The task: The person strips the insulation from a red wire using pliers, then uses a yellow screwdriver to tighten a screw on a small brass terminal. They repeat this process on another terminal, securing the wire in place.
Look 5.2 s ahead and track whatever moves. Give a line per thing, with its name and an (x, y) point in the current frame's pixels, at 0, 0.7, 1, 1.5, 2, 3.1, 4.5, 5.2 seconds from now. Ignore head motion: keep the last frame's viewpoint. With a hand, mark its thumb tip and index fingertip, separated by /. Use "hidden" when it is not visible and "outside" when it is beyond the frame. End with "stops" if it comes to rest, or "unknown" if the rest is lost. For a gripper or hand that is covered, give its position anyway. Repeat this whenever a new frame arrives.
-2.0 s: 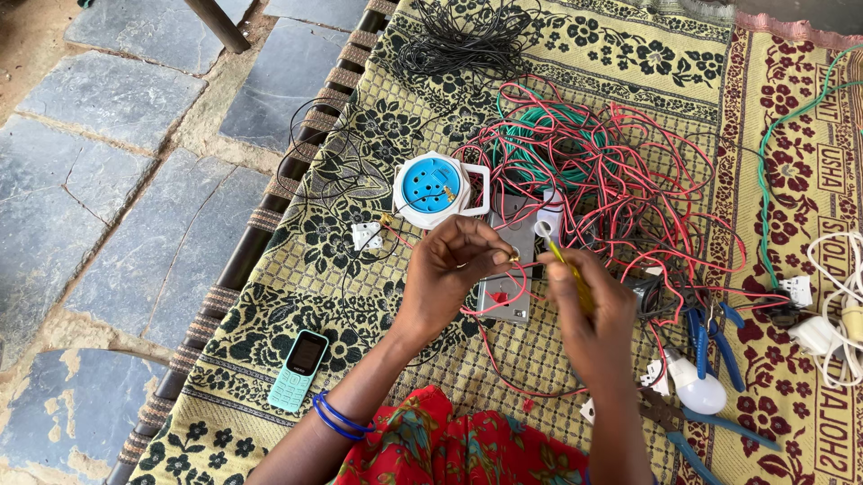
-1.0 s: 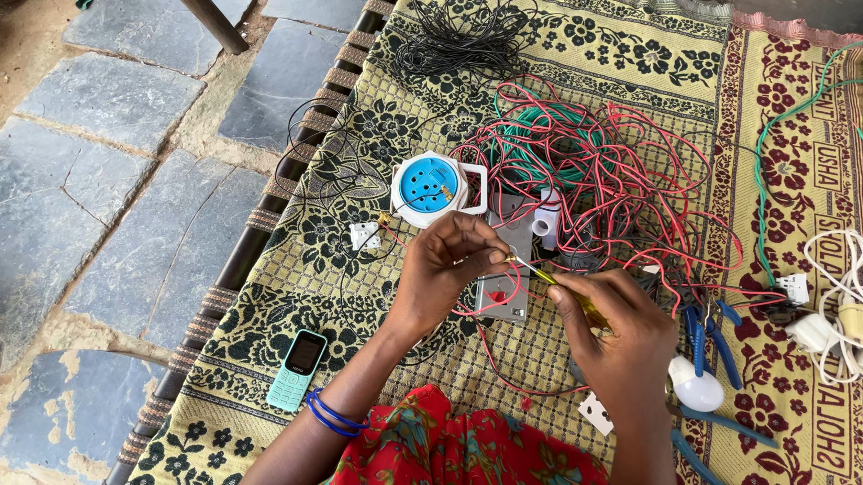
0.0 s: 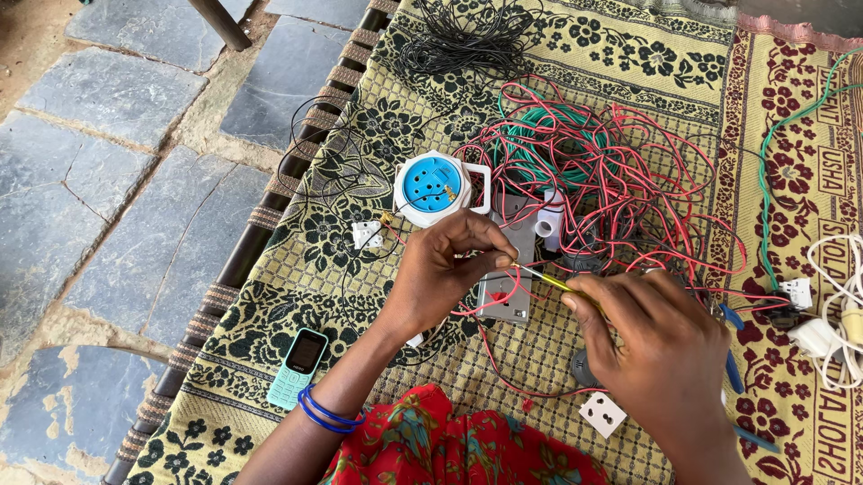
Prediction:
yellow screwdriver: (573, 291) (575, 294) (581, 299) (583, 300) (584, 302) (582, 300) (586, 304) (586, 309)
left hand: (504, 260)/(501, 247) (504, 259)/(503, 248) (505, 260)/(504, 249) (506, 260)/(506, 249) (505, 260)/(506, 251) (502, 264)/(504, 237) (501, 268)/(505, 238) (503, 263)/(505, 229)
right hand: (576, 298)/(581, 286) (577, 312)/(580, 291) (578, 308)/(601, 288) (579, 311)/(602, 292) (572, 314)/(598, 289) (572, 309)/(594, 298) (580, 318)/(604, 303) (584, 311)/(600, 304)

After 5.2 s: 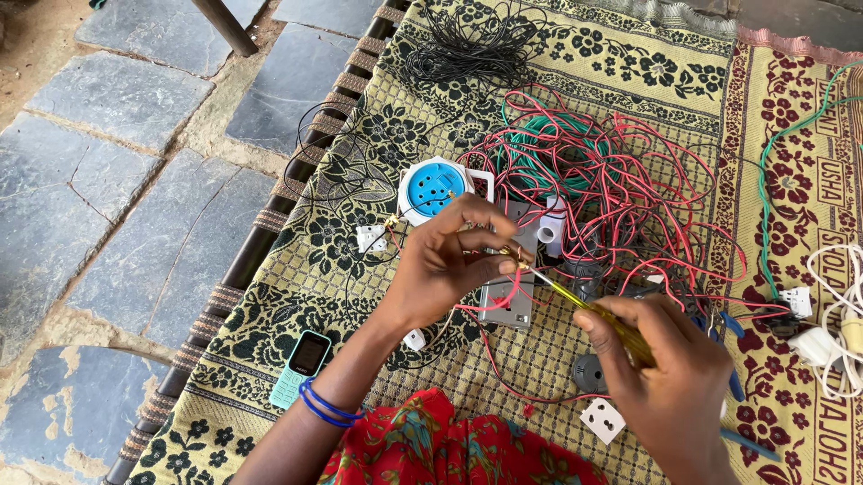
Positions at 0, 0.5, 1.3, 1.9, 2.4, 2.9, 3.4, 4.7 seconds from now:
yellow screwdriver: (589, 311) (575, 282) (542, 261) (563, 289) stops
small brass terminal: (519, 259) (519, 255) (512, 248) (498, 235) stops
thin red wire: (495, 306) (493, 299) (492, 300) (485, 289) (486, 289) (485, 290) (484, 288) (479, 284)
left hand: (507, 265)/(510, 231) (501, 258)/(507, 215) (508, 266)/(516, 237) (490, 247)/(504, 235) (495, 248)/(509, 239) stops
right hand: (587, 312)/(603, 306) (543, 295)/(571, 268) (524, 263)/(530, 253) (562, 297)/(569, 282) (568, 297)/(575, 281) (570, 297)/(577, 280) (571, 300)/(579, 282) (577, 301)/(570, 290)

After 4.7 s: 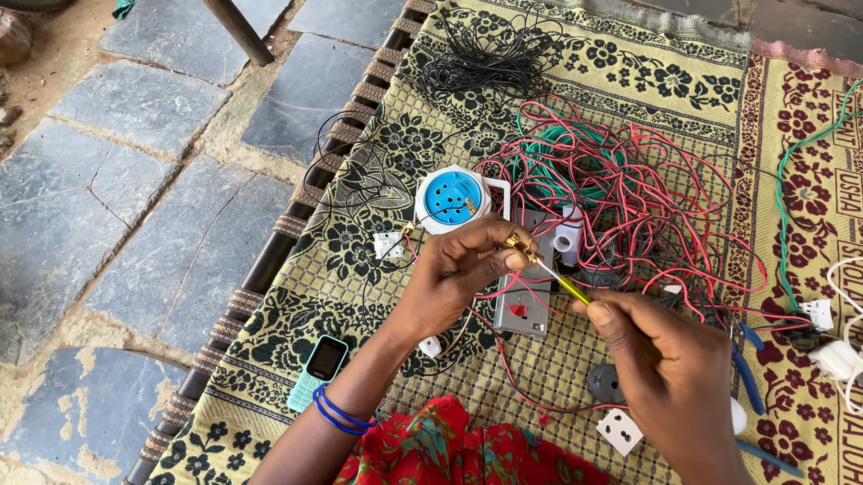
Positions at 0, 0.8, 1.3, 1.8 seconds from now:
yellow screwdriver: (588, 300) (555, 259) (561, 257) (558, 251)
small brass terminal: (520, 247) (520, 257) (527, 263) (530, 277)
left hand: (519, 260)/(534, 250) (513, 271)/(530, 254) (512, 262)/(525, 249) (514, 280)/(532, 258)
right hand: (598, 310)/(589, 299) (544, 270)/(534, 235) (550, 269)/(549, 250) (538, 276)/(551, 253)

